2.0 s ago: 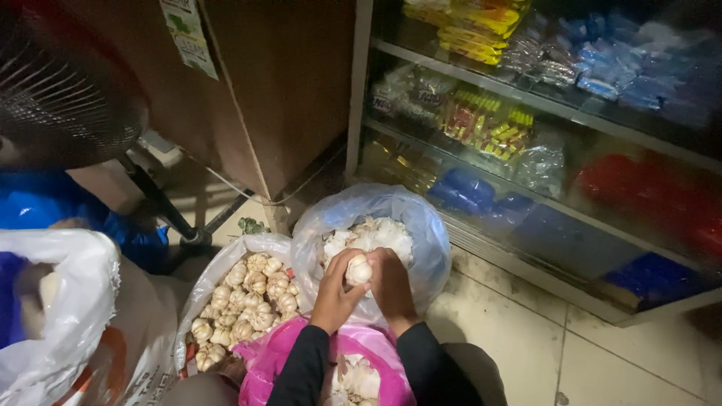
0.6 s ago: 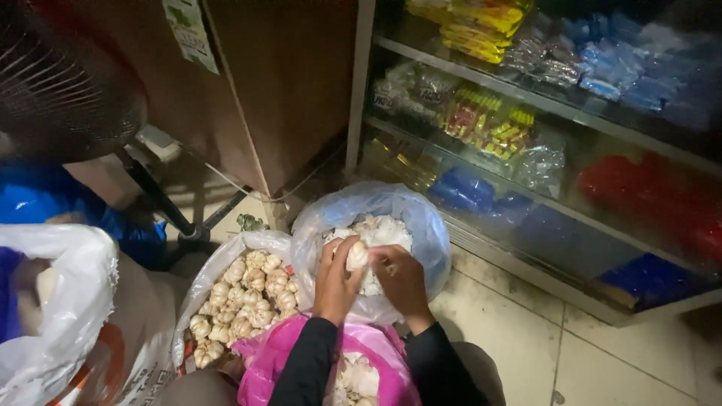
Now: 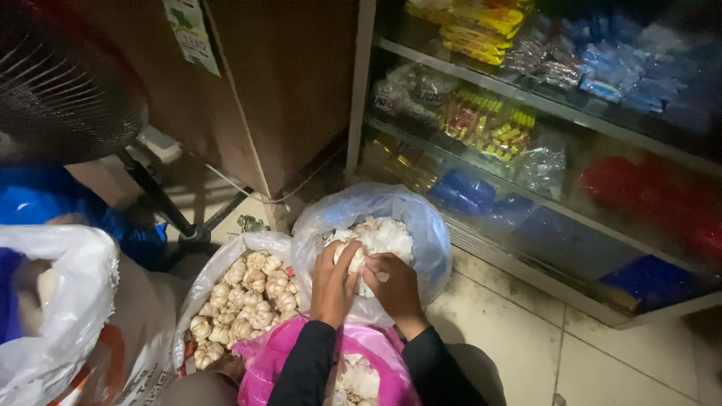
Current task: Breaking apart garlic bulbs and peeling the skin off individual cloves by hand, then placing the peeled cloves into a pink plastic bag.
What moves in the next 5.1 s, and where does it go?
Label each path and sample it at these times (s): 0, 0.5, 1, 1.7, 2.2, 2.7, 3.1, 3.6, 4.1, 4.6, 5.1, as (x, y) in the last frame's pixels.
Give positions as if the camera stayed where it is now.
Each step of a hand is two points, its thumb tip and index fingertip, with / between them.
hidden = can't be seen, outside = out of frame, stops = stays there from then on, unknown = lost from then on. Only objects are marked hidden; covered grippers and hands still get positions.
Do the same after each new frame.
left hand: (358, 274)/(361, 243) (356, 274)/(360, 242) (364, 278)/(359, 242) (355, 290)/(352, 247) (359, 288)/(355, 245) (358, 284)/(360, 244) (358, 282)/(362, 244) (367, 275)/(349, 238) (362, 279)/(355, 239) (364, 273)/(344, 235) (366, 270)/(350, 243)
right hand: (361, 270)/(365, 264) (365, 270)/(363, 264) (384, 254)/(381, 257) (358, 269)/(363, 275) (384, 253)/(383, 263) (367, 265)/(367, 265) (363, 265)/(363, 259) (380, 258)/(377, 255) (363, 269)/(367, 278) (382, 256)/(381, 263) (364, 272)/(368, 270)

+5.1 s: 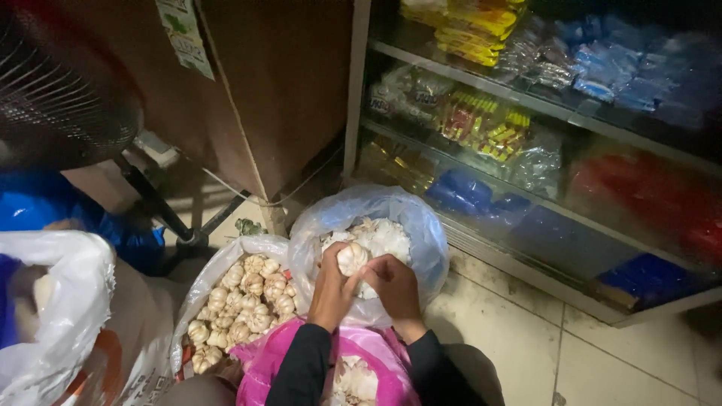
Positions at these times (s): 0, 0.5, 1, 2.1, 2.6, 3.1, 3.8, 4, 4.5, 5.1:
left hand: (363, 270)/(347, 244) (365, 273)/(349, 250) (365, 272)/(343, 251) (365, 274)/(344, 256) (366, 277)/(346, 259) (365, 277)/(345, 260) (362, 278)/(348, 262) (368, 274)/(341, 252) (369, 279)/(347, 243) (370, 280)/(350, 246)
right hand: (362, 273)/(366, 271) (369, 270)/(372, 258) (363, 271)/(367, 257) (367, 271)/(375, 243) (371, 271)/(385, 245) (369, 276)/(367, 277) (372, 277)/(371, 277) (377, 267)/(373, 265) (369, 270)/(372, 268) (369, 270)/(369, 269)

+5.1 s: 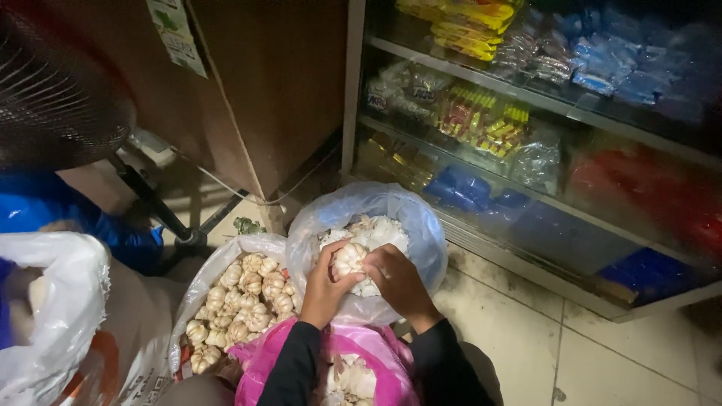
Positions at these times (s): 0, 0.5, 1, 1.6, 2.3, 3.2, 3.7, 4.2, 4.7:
left hand: (366, 276)/(345, 242) (353, 262)/(333, 237) (359, 269)/(342, 239) (348, 259)/(340, 233) (355, 263)/(337, 232) (359, 264)/(337, 231) (347, 259)/(336, 235) stops

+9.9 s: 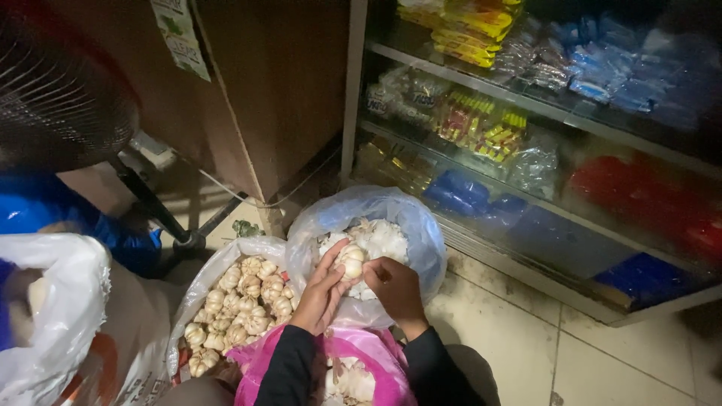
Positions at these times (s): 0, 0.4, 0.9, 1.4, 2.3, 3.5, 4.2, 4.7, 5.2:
left hand: (344, 265)/(346, 238) (342, 264)/(342, 237) (336, 263)/(342, 239) (328, 261)/(336, 243) (339, 262)/(350, 251) (340, 259)/(337, 240) stops
right hand: (366, 272)/(364, 274) (365, 270)/(366, 273) (360, 269)/(359, 261) (365, 266)/(362, 256) (371, 266)/(371, 258) (361, 275)/(358, 277) stops

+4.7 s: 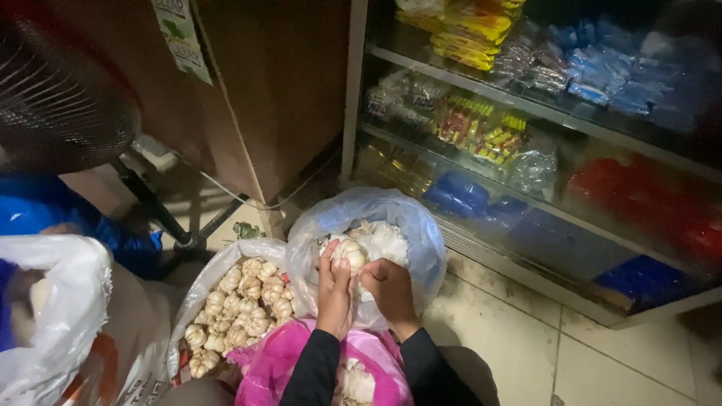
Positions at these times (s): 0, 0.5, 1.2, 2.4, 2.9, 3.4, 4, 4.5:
right hand: (364, 279)/(361, 276) (360, 281)/(357, 275) (362, 279)/(360, 278) (360, 279)/(363, 265) (363, 277)/(361, 265) (366, 277)/(360, 262) (376, 267)/(372, 260) (375, 269)/(369, 266)

